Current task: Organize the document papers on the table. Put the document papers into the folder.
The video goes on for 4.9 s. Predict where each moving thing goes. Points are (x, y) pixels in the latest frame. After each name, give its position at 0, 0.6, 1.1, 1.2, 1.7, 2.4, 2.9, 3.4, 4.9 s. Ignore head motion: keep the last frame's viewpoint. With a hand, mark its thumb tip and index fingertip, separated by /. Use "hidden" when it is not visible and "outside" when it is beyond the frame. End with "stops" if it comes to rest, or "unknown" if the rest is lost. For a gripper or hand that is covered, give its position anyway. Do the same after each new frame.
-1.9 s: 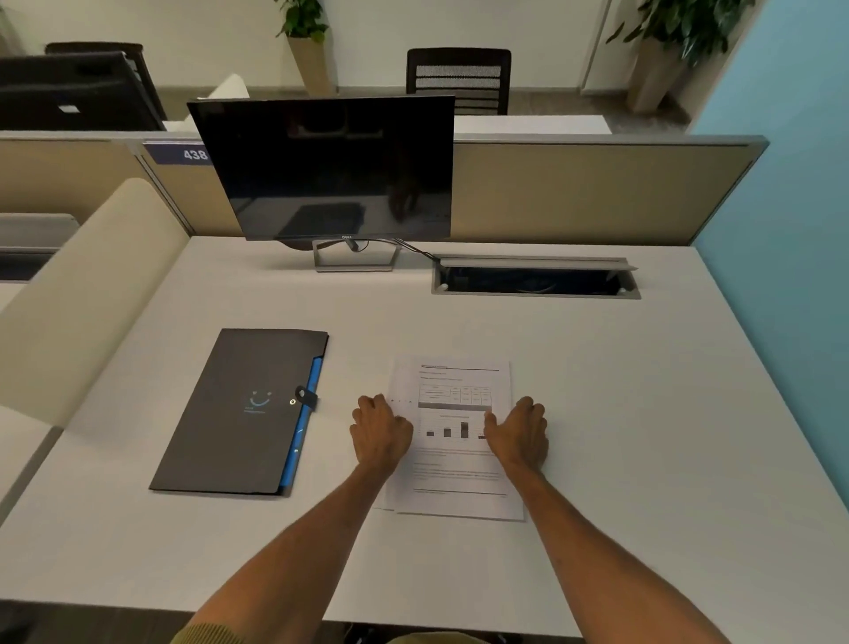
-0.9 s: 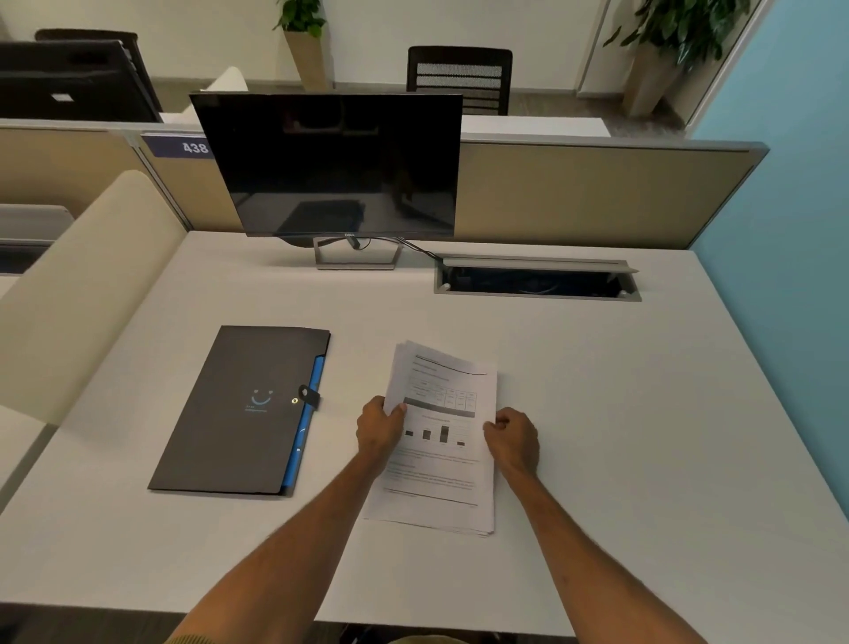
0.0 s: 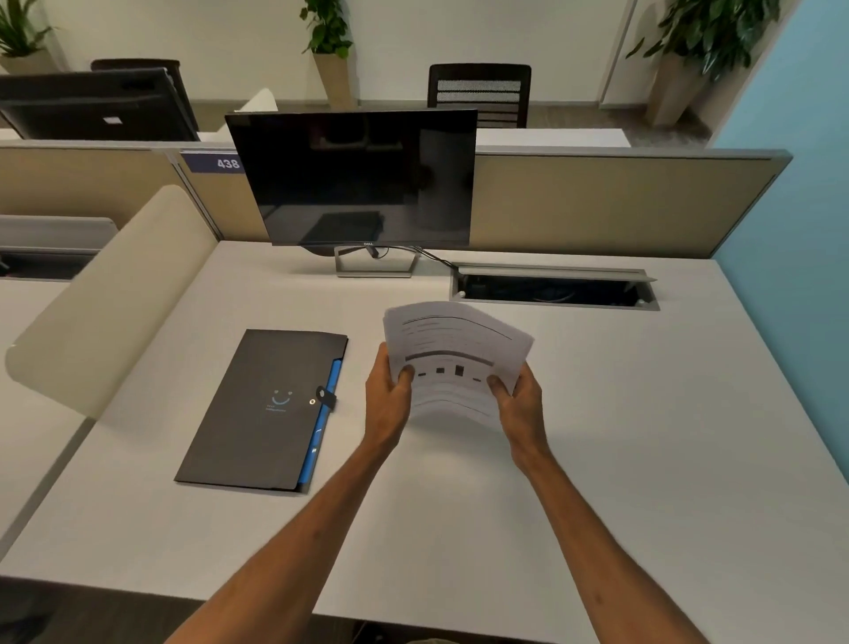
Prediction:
stack of printed white papers: (456, 367) (462, 369) (442, 409) (441, 422) (439, 428) (438, 429) (429, 431) (430, 387) (321, 385)
dark gray folder with blue dividers: (267, 408) (267, 408) (267, 408) (267, 408) (267, 403) (266, 379) (251, 366) (262, 374) (283, 393)
left hand: (407, 369)/(404, 345) (418, 380)/(415, 359) (371, 388)/(367, 377) (331, 399)/(329, 387) (321, 410)/(294, 389) (236, 377)/(245, 355) (191, 357)/(204, 332) (214, 364)/(223, 342) (273, 379)/(272, 367)
right hand: (492, 377)/(500, 353) (494, 392)/(503, 380) (486, 414)/(485, 421) (483, 429)/(483, 435) (478, 437)/(475, 437) (478, 437)/(474, 436) (468, 440)/(465, 436) (471, 392)/(463, 385) (344, 395)/(336, 398)

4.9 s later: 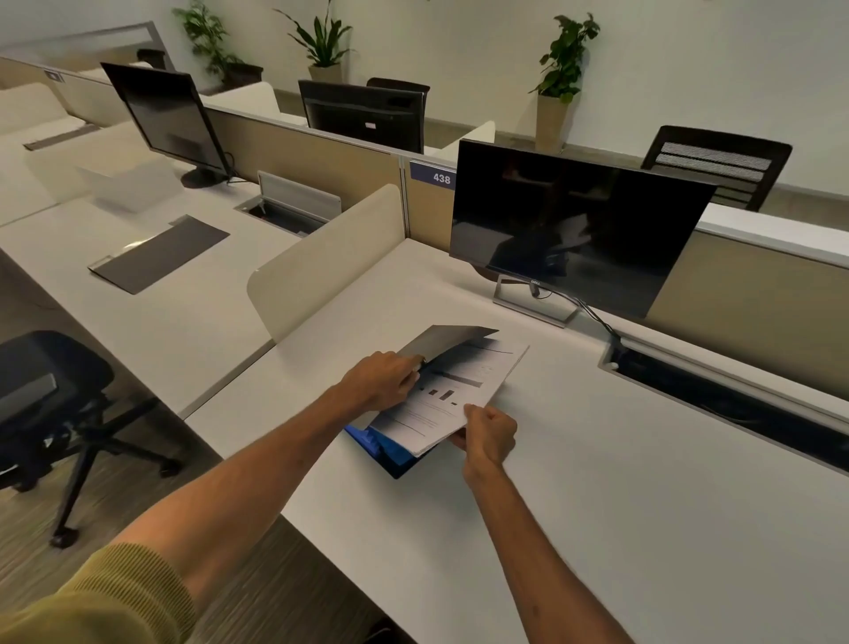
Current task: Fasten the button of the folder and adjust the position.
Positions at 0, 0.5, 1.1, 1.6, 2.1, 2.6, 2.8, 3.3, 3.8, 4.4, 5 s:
stack of printed white papers: (451, 396) (463, 412) hidden hidden hidden hidden hidden hidden hidden hidden hidden
dark gray folder with blue dividers: (418, 388) (420, 401) (427, 402) (432, 403) (440, 408) (437, 406) (434, 407) (441, 407) (442, 410) (428, 388) (397, 320)
left hand: (414, 372)/(416, 361) (437, 399)/(430, 396) (459, 425)/(448, 411) (450, 436)/(452, 412) (467, 452)/(473, 417) (465, 445)/(478, 412) (461, 448)/(475, 416) (466, 444)/(480, 415) (443, 432)/(445, 396) (408, 409)/(407, 377) (382, 339)/(384, 315)
right hand: (467, 414)/(460, 414) (467, 441)/(467, 440) (474, 425)/(483, 421) (490, 433)/(496, 423) (497, 442)/(511, 422) (482, 445)/(490, 420) (480, 440)/(485, 416) (488, 444)/(487, 422) (485, 458)/(491, 418) (439, 423)/(463, 396) (405, 350)/(428, 331)

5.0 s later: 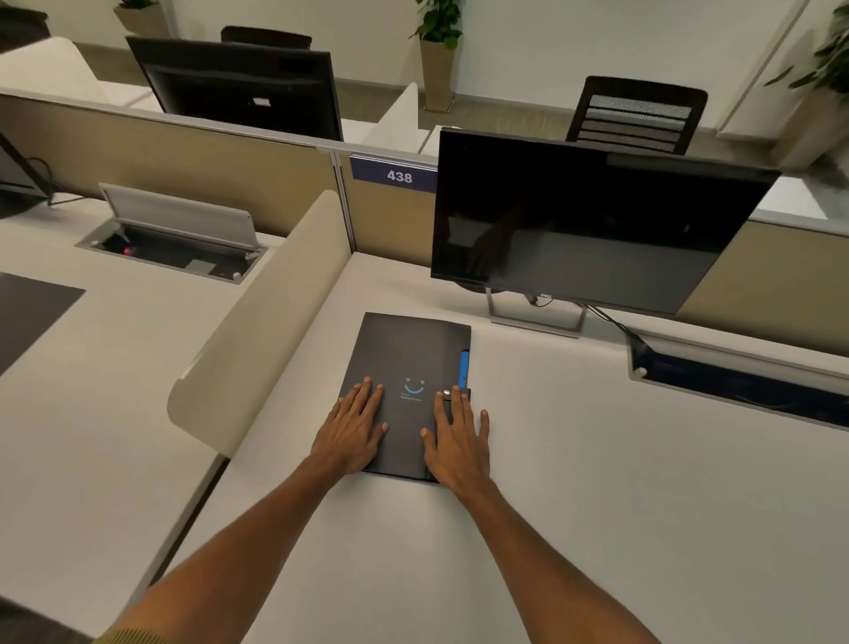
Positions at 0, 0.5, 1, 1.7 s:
dark gray folder with blue dividers: (406, 392) (399, 342) (409, 323) (409, 323)
left hand: (387, 417)/(376, 379) (376, 363)/(371, 331) (386, 342)/(382, 312) (387, 342)/(384, 312)
right hand: (425, 426)/(442, 390) (410, 373)/(432, 343) (419, 353)/(440, 326) (419, 353)/(439, 325)

